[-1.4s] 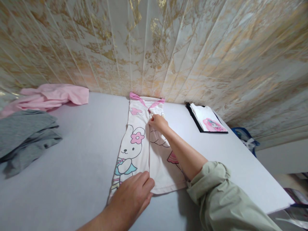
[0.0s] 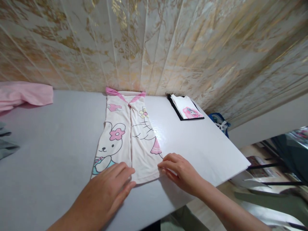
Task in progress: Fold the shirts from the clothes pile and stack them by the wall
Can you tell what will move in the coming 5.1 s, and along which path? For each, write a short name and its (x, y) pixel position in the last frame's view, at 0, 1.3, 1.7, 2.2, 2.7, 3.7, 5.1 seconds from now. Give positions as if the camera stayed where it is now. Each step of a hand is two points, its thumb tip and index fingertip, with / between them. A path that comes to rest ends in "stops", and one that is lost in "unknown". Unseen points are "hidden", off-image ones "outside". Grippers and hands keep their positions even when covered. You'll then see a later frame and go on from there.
white cartoon-print shirt with pink trim: (130, 130) (129, 131) (127, 131) (126, 132) (128, 133) (128, 131) (127, 148)
left hand: (133, 180)/(134, 176) (132, 161)/(134, 155) (122, 156)/(120, 139) (117, 128)/(116, 118) (130, 126)/(133, 125) (125, 177)/(132, 168) unknown
right hand: (164, 167)/(159, 168) (143, 150)/(140, 136) (128, 168)/(125, 146) (123, 189)/(120, 160) (121, 192)/(118, 162) (158, 171)/(149, 169) (164, 188)/(157, 189)

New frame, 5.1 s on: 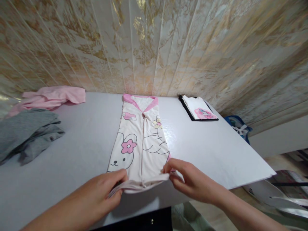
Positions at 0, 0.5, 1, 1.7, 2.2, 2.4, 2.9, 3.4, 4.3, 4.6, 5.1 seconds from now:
white cartoon-print shirt with pink trim: (141, 139) (142, 138) (142, 136) (141, 147) stops
right hand: (173, 177)/(166, 176) (168, 154)/(163, 143) (172, 153)/(169, 142) (165, 164)/(158, 163) (141, 143)/(140, 130) (141, 143)/(140, 130) (142, 142)/(139, 131) (145, 138)/(139, 135) (147, 136)/(144, 137) stops

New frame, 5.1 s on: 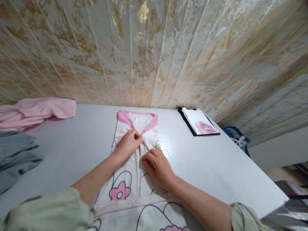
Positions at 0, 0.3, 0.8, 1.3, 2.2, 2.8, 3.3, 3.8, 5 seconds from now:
right hand: (146, 161)/(142, 162) (148, 161)/(141, 160) (157, 140)/(153, 140) (159, 121)/(158, 122) (156, 123)/(156, 123) stops

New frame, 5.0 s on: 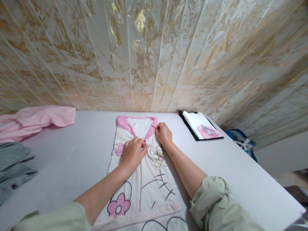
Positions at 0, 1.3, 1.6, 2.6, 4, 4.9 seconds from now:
left hand: (144, 147)/(144, 148) (141, 147)/(145, 147) (144, 144)/(145, 144) (138, 144)/(139, 145) (138, 143)/(139, 144) (137, 145)/(137, 148)
right hand: (157, 128)/(157, 129) (150, 141)/(152, 142) (147, 141)/(150, 142) (159, 130)/(159, 131) (151, 135)/(150, 137) (149, 138)/(148, 139)

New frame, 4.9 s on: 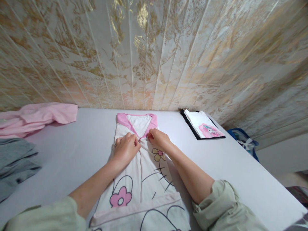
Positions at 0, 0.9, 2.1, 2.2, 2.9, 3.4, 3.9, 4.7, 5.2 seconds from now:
left hand: (138, 143)/(138, 146) (137, 143)/(138, 145) (138, 140)/(139, 140) (137, 140)/(138, 139) (136, 138)/(140, 136) (154, 120)/(157, 119) unknown
right hand: (150, 137)/(149, 138) (157, 128)/(156, 128) (155, 112)/(153, 113) (154, 112)/(152, 112) (163, 155)/(160, 142) (170, 177)/(162, 166) (170, 181)/(166, 181) (167, 176)/(162, 165) (144, 140)/(141, 140)

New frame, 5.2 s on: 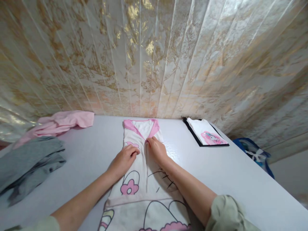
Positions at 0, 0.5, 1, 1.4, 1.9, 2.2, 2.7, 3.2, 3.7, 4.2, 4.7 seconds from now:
left hand: (134, 152)/(139, 154) (125, 145)/(125, 141) (124, 146)/(125, 136) (122, 145)/(122, 135) (134, 151)/(132, 140) (139, 146)/(143, 148) (145, 143)/(145, 142) (141, 140)/(142, 139) (140, 143)/(146, 143) (145, 149)/(146, 150) (144, 149)/(145, 151)
right hand: (148, 143)/(146, 144) (141, 129)/(139, 126) (126, 122)/(124, 121) (129, 120)/(128, 115) (148, 127)/(144, 125) (146, 143)/(144, 142) (148, 140)/(147, 141) (150, 142)/(144, 143) (152, 142)/(148, 142) (152, 144)/(150, 145) (152, 143)/(150, 144)

